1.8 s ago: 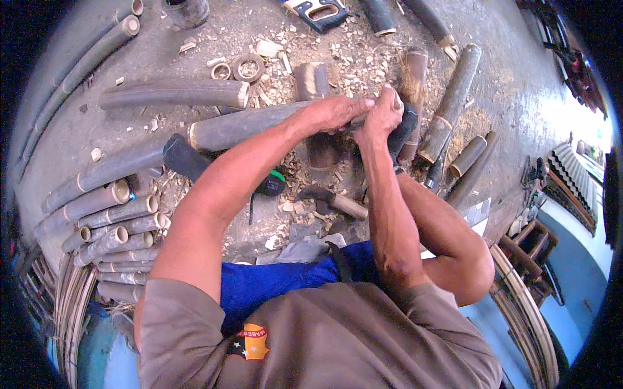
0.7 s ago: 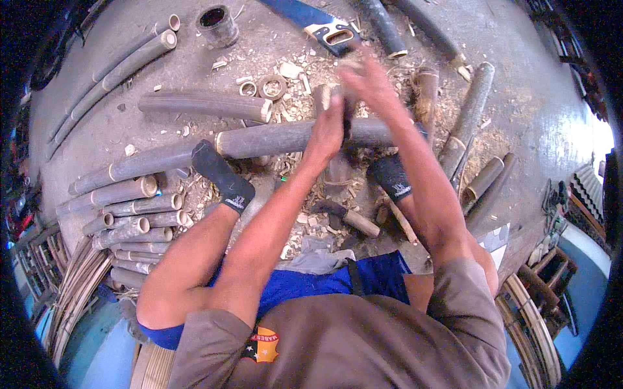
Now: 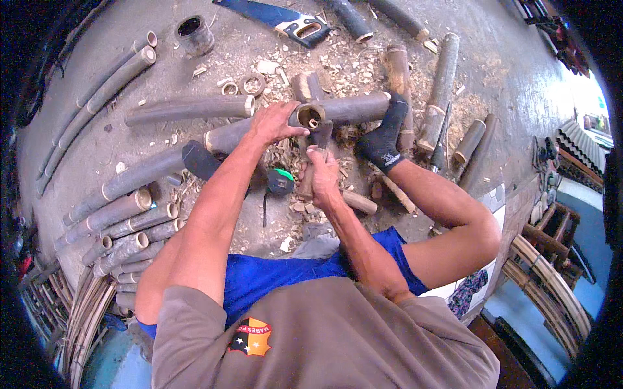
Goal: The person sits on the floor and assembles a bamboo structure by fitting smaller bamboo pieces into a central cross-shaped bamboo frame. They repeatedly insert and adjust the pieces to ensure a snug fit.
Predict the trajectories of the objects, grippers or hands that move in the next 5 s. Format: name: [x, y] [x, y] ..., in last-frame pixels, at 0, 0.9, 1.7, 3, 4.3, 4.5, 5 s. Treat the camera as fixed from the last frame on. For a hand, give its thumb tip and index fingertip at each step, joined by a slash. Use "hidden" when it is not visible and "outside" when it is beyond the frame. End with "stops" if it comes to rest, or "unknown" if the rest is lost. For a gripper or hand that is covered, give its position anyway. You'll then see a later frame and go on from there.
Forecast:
curved carving knife with dark wooden handle: [313, 160] [350, 135] [315, 153] [301, 142] [339, 111] [333, 140] [284, 144]
left hand: [307, 135]/[296, 105] [323, 116]/[292, 112] [314, 135]/[301, 108] [293, 140]/[275, 113] [297, 143]/[279, 116] [295, 143]/[276, 116] [285, 138]/[276, 114]
right hand: [310, 151]/[311, 148] [338, 128]/[341, 137] [302, 164]/[311, 153] [292, 156]/[299, 146] [339, 125]/[340, 118] [330, 146]/[329, 137] [290, 113]/[281, 118]

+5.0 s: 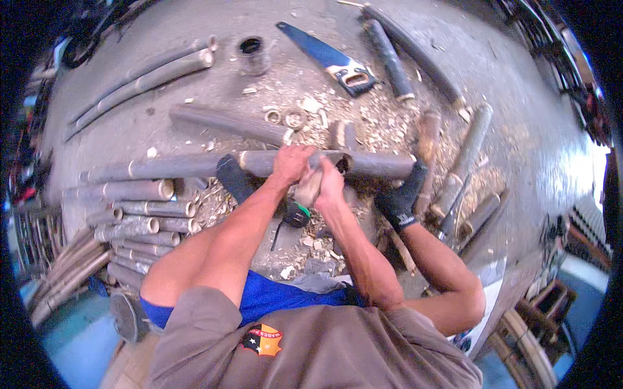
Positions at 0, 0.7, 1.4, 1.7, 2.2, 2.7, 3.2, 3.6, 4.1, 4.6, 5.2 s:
curved carving knife with dark wooden handle: [311, 182] [337, 238] [326, 247] [329, 252] stops
short curved brown bamboo piece: [231, 124] [228, 125] [221, 107] [291, 114] [326, 114] [358, 114] [362, 122] [362, 150] [342, 280] [356, 203] [366, 131]
left hand: [313, 176]/[311, 151] [244, 113]/[233, 130] [224, 104]/[220, 95] [289, 81]/[262, 57] [340, 97]/[314, 64] [391, 120]/[364, 77] [385, 133]/[365, 93] [379, 161]/[360, 120] [323, 214]/[312, 183] [364, 191]/[349, 151] [387, 149]/[349, 96]
right hand: [323, 156]/[314, 157] [323, 246]/[336, 236] [325, 233]/[335, 218] [342, 253]/[353, 236] [345, 248]/[354, 233] [434, 78]/[437, 54] [265, 7]/[332, 5] [288, 84]/[342, 47] [314, 331]/[321, 326] [427, 239]/[416, 153] [371, 144]/[379, 11]

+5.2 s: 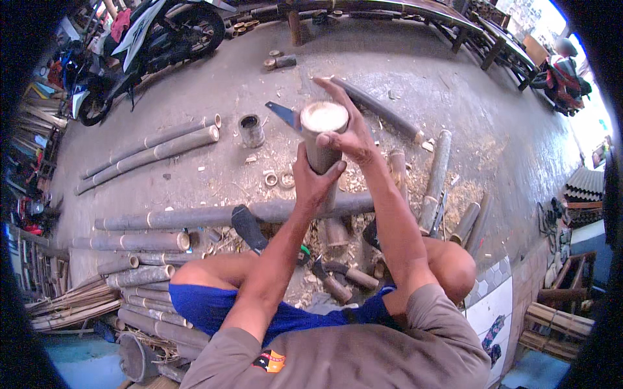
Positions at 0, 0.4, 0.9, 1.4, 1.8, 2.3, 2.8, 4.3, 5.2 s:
curved carving knife with pale wooden handle: [351, 273] [351, 273] [351, 273] [351, 273] [351, 273] [351, 273] [353, 275] [346, 229] [342, 221]
short curved brown bamboo piece: [324, 151] [323, 143] [324, 142] [325, 137] [312, 131] [288, 145] [243, 187] [246, 191] [246, 191]
long bamboo pole with carved hole: [255, 213] [255, 213] [255, 213] [255, 213] [255, 213] [255, 213] [255, 213] [267, 205] [264, 206]
left hand: [345, 165]/[317, 140] [343, 171]/[324, 145] [346, 167]/[325, 143] [358, 173]/[332, 133] [367, 180]/[343, 135] [319, 150]/[311, 120] [278, 192]/[273, 170] [337, 210]/[313, 201] [321, 218]/[316, 199]
right hand: [315, 141]/[317, 84] [309, 147]/[320, 110] [321, 158]/[313, 117] [334, 160]/[324, 118] [339, 161]/[338, 104] [372, 168]/[378, 165] [357, 278]/[360, 269] [340, 228]/[340, 230] [341, 234]/[342, 225]

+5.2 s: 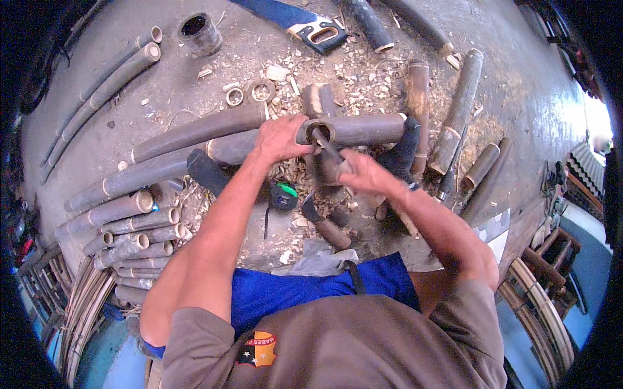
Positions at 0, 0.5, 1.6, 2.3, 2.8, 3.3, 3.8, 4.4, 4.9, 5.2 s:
curved carving knife with pale wooden handle: [343, 163] [300, 178] [348, 166] [329, 169] [289, 147] [346, 181] [361, 83] [312, 89] [357, 107] [373, 128]
left hand: [311, 149]/[303, 120] [308, 142]/[304, 116] [314, 154]/[300, 118] [309, 153]/[294, 124] [286, 136]/[288, 123] [309, 153]/[299, 119] [367, 62]/[359, 84] [306, 87]/[327, 97] [359, 95]/[361, 104] [377, 126]/[369, 129]
right hand: [339, 177]/[340, 159] [291, 166]/[292, 163] [337, 162]/[340, 157] [320, 176]/[321, 167] [291, 117]/[285, 124] [333, 168]/[339, 156] [403, 51]/[375, 51] [283, 75]/[292, 76] [355, 71]/[357, 77] [388, 102]/[381, 107]

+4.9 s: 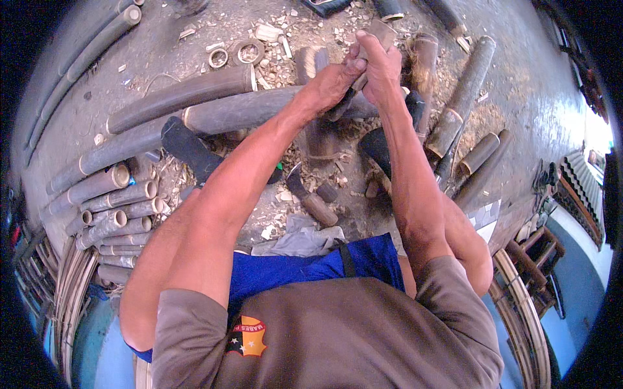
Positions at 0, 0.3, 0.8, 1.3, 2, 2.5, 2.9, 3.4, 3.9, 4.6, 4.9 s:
curved carving knife with pale wooden handle: [360, 76] [373, 101] [296, 62] [250, 101] [347, 66] [327, 61] [249, 115] [386, 86] [306, 168] [351, 158] [329, 203]
left hand: [361, 63]/[360, 73] [377, 98]/[366, 100] [285, 54]/[296, 67] [268, 114]/[252, 104] [340, 48]/[342, 76] [332, 50]/[323, 65] [267, 115]/[272, 107] [407, 60]/[354, 78] [294, 120]/[288, 83] [293, 123]/[290, 82] [284, 121]/[287, 83]
right hand: [359, 36]/[359, 43] [392, 74]/[384, 78] [271, 32]/[278, 35] [222, 111]/[229, 89] [345, 28]/[346, 38] [330, 22]/[328, 30] [218, 125]/[218, 109] [406, 93]/[456, 58] [294, 154]/[297, 152] [333, 155]/[346, 145] [308, 208]/[320, 195]

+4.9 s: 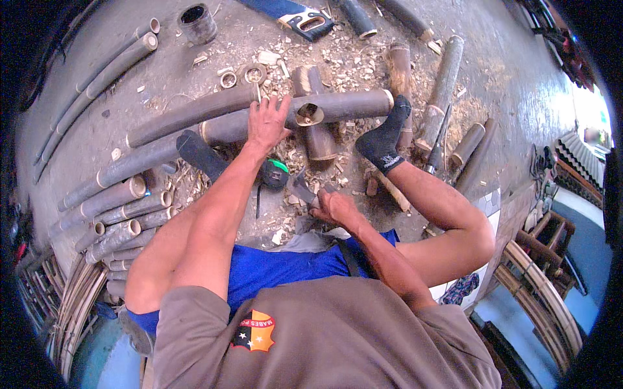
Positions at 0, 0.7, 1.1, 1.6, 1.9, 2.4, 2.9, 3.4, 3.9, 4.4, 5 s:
curved carving knife with pale wooden handle: [333, 201] [325, 192] stops
wooden-handled chisel: hidden hidden hidden hidden [440, 147] [428, 166] [398, 129] [226, 38] [166, 25] [168, 35] [296, 95]
frayed reddish bamboo mallet: [401, 88] [401, 88] [401, 88] [401, 88] [401, 88] [401, 88] [401, 88] [401, 86] [402, 88] [431, 80] [406, 121]
left hand: [287, 133]/[287, 99] [288, 136]/[287, 101] [290, 136]/[288, 99] [290, 136]/[289, 97] [289, 137]/[286, 97] [300, 135]/[300, 96] [344, 147]/[356, 113] [237, 27]/[229, 29] [163, 16]/[152, 24] [152, 24]/[151, 27] [312, 82]/[305, 86]
right hand: [314, 210]/[324, 199] [324, 179]/[334, 173] [412, 123]/[425, 120] [435, 140]/[439, 140] [421, 150]/[425, 151] [436, 157]/[438, 160] [396, 138]/[396, 139] [404, 96]/[419, 97] [398, 98]/[404, 105] [432, 86]/[433, 89] [393, 158]/[401, 137]

